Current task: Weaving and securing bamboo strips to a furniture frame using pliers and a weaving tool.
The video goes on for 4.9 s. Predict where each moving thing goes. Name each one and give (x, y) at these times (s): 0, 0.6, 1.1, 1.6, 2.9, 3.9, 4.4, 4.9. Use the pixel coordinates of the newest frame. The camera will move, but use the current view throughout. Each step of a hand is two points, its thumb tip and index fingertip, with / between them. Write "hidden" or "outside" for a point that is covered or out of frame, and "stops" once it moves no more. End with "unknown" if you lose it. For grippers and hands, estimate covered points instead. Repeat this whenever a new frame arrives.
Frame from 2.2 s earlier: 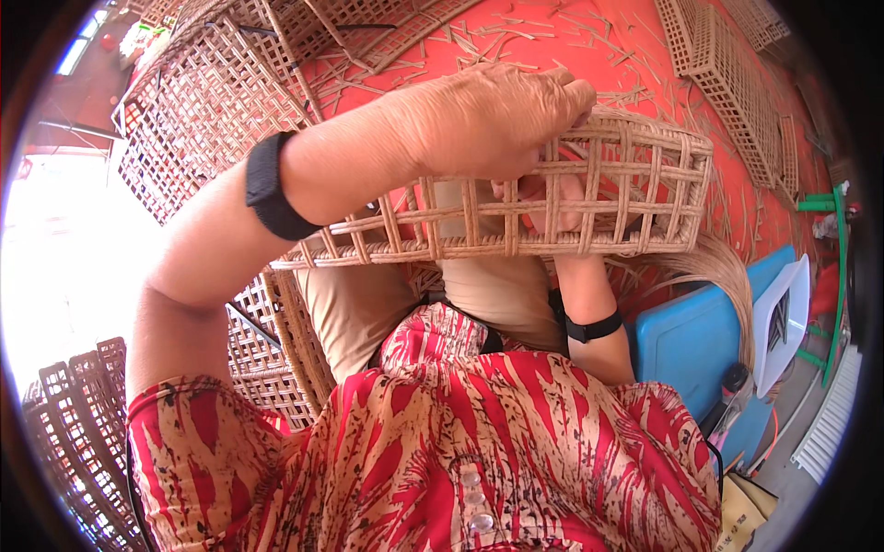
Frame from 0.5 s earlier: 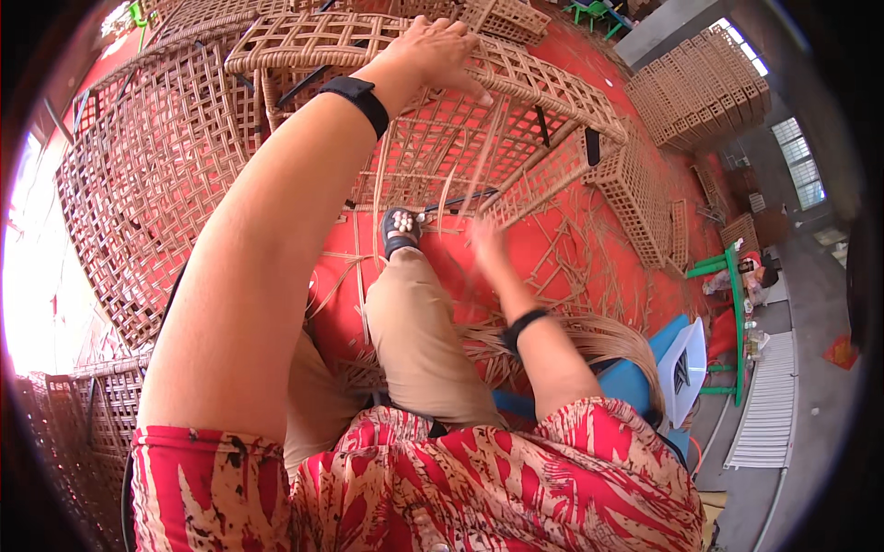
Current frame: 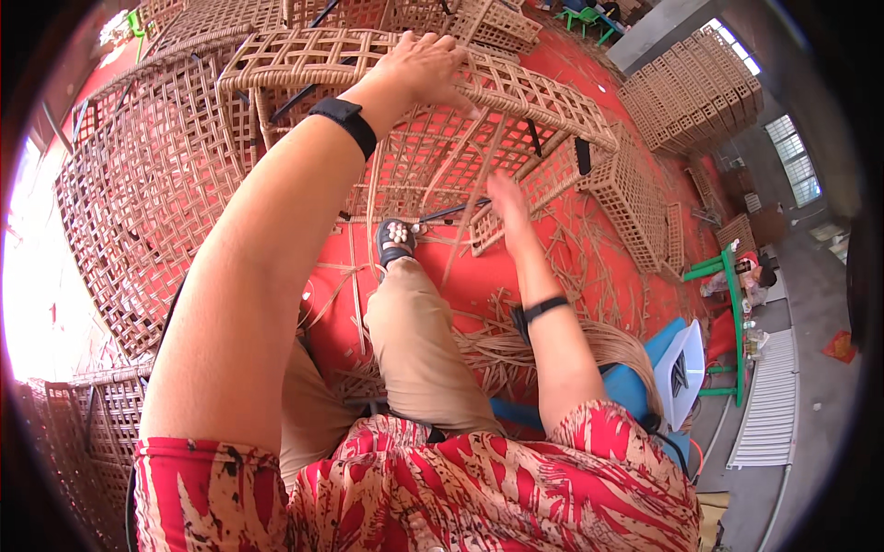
woven rattan furniture frame: (447, 138) (437, 139) (442, 137) (429, 138) (445, 133) (511, 101) (496, 33) (469, 86)
long tan weaving strip: (479, 186) (480, 239) (475, 176) (467, 231) (438, 162) (416, 257) (558, 42) (577, 34)
right hand: (496, 186)/(498, 173) (455, 324)/(454, 319) (517, 105)/(502, 101) (448, 301)/(448, 299) (379, 197)/(367, 206) (450, 210)/(452, 214) (626, 37)/(630, 43) (491, 22)/(501, 15)

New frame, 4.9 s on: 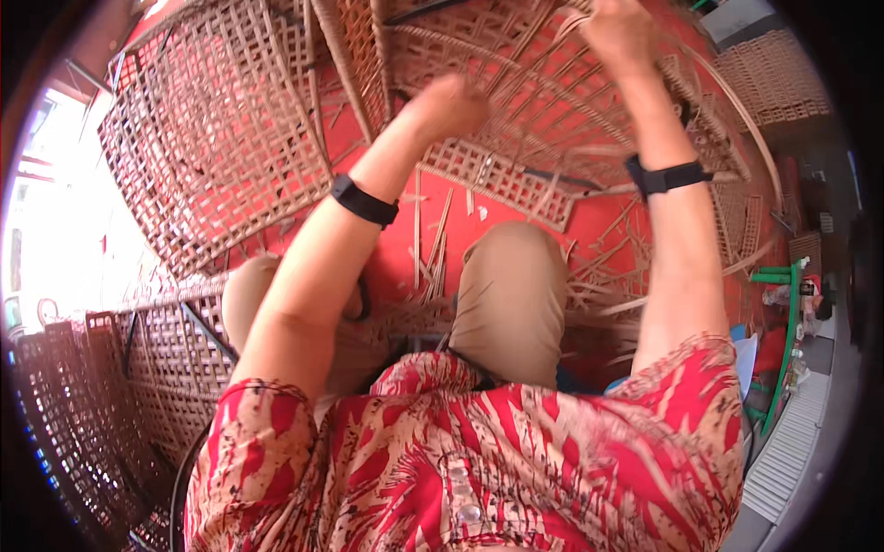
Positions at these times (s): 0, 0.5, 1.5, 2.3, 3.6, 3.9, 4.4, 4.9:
woven rattan furniture frame: (532, 97) (490, 121) (484, 157) (461, 119) (461, 119) (461, 119) (461, 119) (480, 112)
long tan weaving strip: (704, 69) (698, 115) (479, 484) outside (632, 424) (589, 347) (625, 285) outside
left hand: (485, 115)/(482, 109) (456, 77)/(452, 39) (367, 251)/(354, 235) (537, 541)/(546, 518) (545, 450)/(538, 435) (457, 401)/(458, 391) (434, 375)/(434, 369) (392, 88)/(368, 20)
right hand: (573, 9)/(588, 3) (569, 69)/(562, 54) (516, 526)/(522, 523) outside unknown

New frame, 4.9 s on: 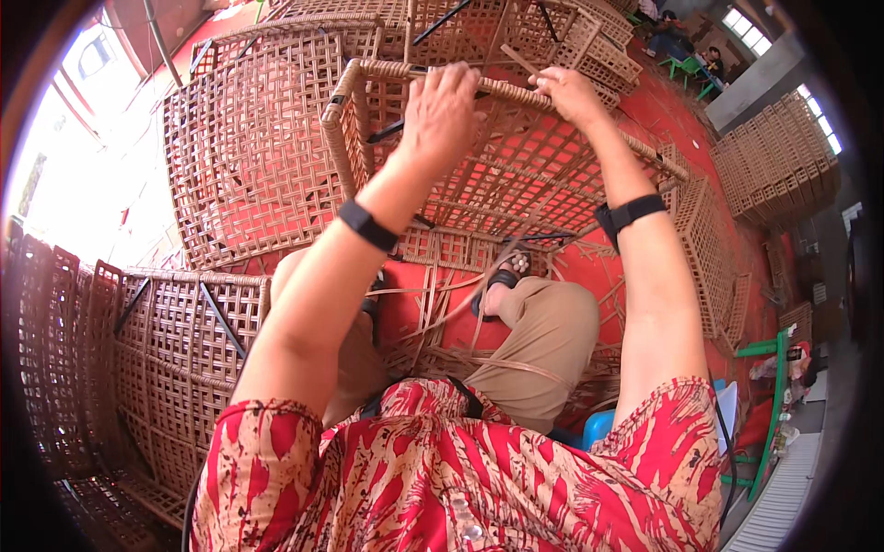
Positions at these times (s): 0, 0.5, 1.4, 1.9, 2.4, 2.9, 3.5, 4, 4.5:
woven rattan furniture frame: (497, 166) (465, 246) (439, 268) (429, 263) (422, 259) (409, 255) (396, 259) stops
long tan weaving strip: (522, 63) (510, 199) (470, 272) (464, 275) (458, 276) (441, 271) (440, 268) (446, 269) (452, 273)
left hand: (471, 116)/(469, 82) (448, 257)/(450, 229) (420, 291)/(426, 256) (423, 294)/(423, 258) (422, 294)/(421, 260) (414, 292)/(413, 259) (413, 290)/(424, 289) (414, 285)/(422, 276) (422, 288)/(428, 275)
right hand: (532, 74)/(525, 74) (529, 228)/(524, 211) (517, 289)/(493, 273) (499, 284)/(483, 270) (481, 287)/(474, 280) (466, 279)/(457, 268) (466, 274)/(445, 262) stops

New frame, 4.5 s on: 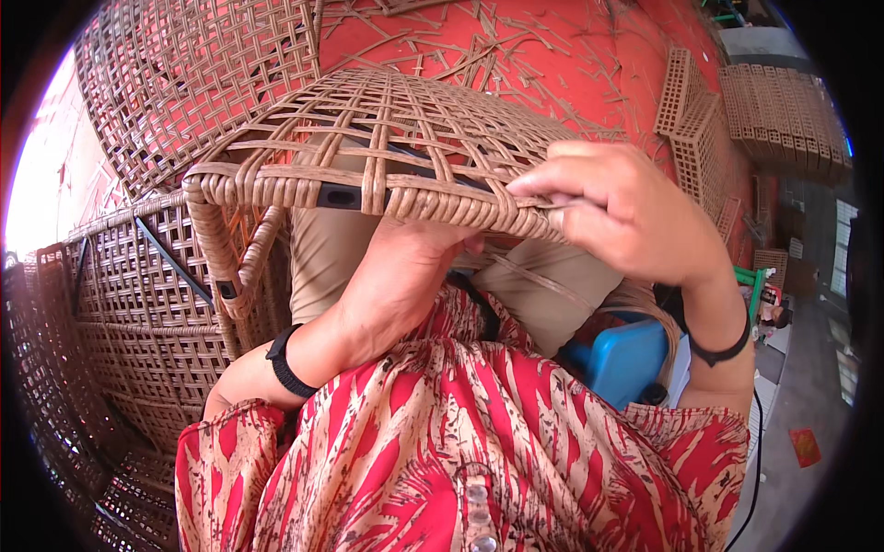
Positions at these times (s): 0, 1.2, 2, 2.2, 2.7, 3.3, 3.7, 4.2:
woven rattan furniture frame: (407, 152) (451, 405) (543, 51) outside outside outside outside outside
long tan weaving strip: (539, 201) (450, 402) (379, 131) (332, 117) (650, 27) (434, 15) outside outside
left hand: (474, 219)/(481, 191) (378, 393)/(377, 397) (291, 420)/(285, 419) (268, 333)/(251, 324) outside (331, 160)/(322, 158) outside (422, 53)/(413, 54)
right hand: (563, 214)/(522, 185) (614, 436)/(611, 383) outside outside unknown

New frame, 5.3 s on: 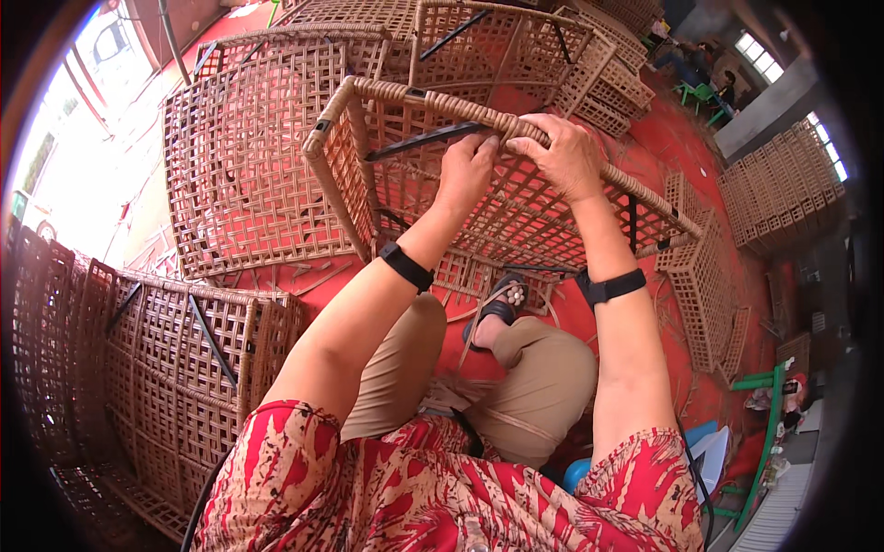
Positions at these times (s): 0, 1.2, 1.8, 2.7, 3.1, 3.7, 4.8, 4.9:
woven rattan furniture frame: (504, 193) (492, 251) (484, 259) (470, 264) (462, 263) (468, 246) (495, 246) (492, 254)
long tan weaving strip: (503, 141) (504, 176) (503, 182) (502, 185) (483, 195) (477, 189) (368, 262) (373, 291)
left hand: (493, 138)/(497, 143) (494, 213)/(498, 211) (489, 223)/(492, 221) (474, 221)/(478, 222) (453, 223)/(440, 214) (438, 231)/(438, 242) (303, 408)/(315, 414) (313, 440)/(322, 454)
right hand: (511, 142)/(524, 121) (513, 202)/(517, 191) (505, 203)/(502, 195) (480, 202)/(482, 193) (483, 192)/(484, 183) (482, 155)/(490, 161) (527, 134)/(542, 151) (525, 140)/(539, 154)

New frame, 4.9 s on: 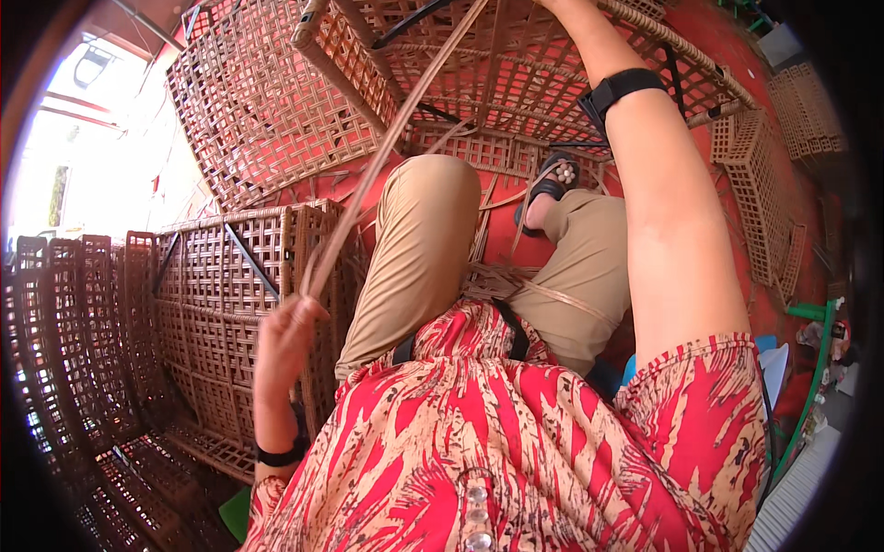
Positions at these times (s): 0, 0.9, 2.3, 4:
woven rattan furniture frame: (504, 76) (515, 80) (501, 161) (522, 72)
long tan weaving strip: (387, 145) (386, 101) stops
long tan weaving strip: (564, 298) hidden (534, 314) (689, 241)
left hand: (309, 298)/(324, 318) outside (565, 77)/(564, 44) (536, 308)/(540, 267)
right hand: outside outside (552, 344)/(562, 332) unknown

